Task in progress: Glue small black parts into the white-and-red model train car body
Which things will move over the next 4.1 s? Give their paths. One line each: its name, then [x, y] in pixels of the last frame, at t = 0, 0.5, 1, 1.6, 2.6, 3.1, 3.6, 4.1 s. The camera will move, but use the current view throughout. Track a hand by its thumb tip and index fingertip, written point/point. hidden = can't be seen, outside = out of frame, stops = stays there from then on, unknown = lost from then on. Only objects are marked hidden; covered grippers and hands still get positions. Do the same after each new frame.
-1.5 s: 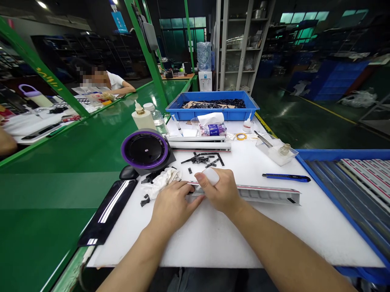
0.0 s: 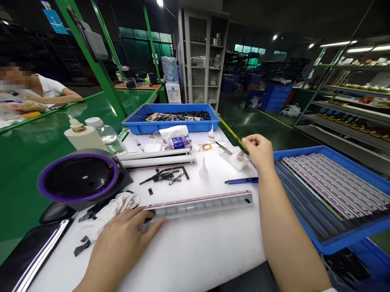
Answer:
thin applicator needle: [241, 147] [240, 152] [243, 149] [239, 153] [141, 213] [139, 213] [248, 146] [242, 152]
right hand: [238, 142]/[240, 142] [242, 148]/[242, 150] [246, 145]/[245, 146] [244, 147]/[243, 149] [151, 214]/[148, 219] [149, 216]/[145, 222] [261, 141]/[260, 142] [247, 148]/[248, 145]

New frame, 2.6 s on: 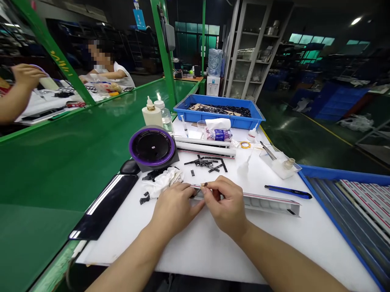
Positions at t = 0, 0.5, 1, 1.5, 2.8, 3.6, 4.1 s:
thin applicator needle: [198, 186] [197, 185] [310, 152] [294, 157] hidden hidden hidden
right hand: [206, 189]/[203, 192] [204, 190]/[201, 194] [333, 149]/[330, 151] [304, 154]/[305, 151] [231, 208]/[220, 189] [235, 204]/[226, 196] [234, 205]/[225, 195]

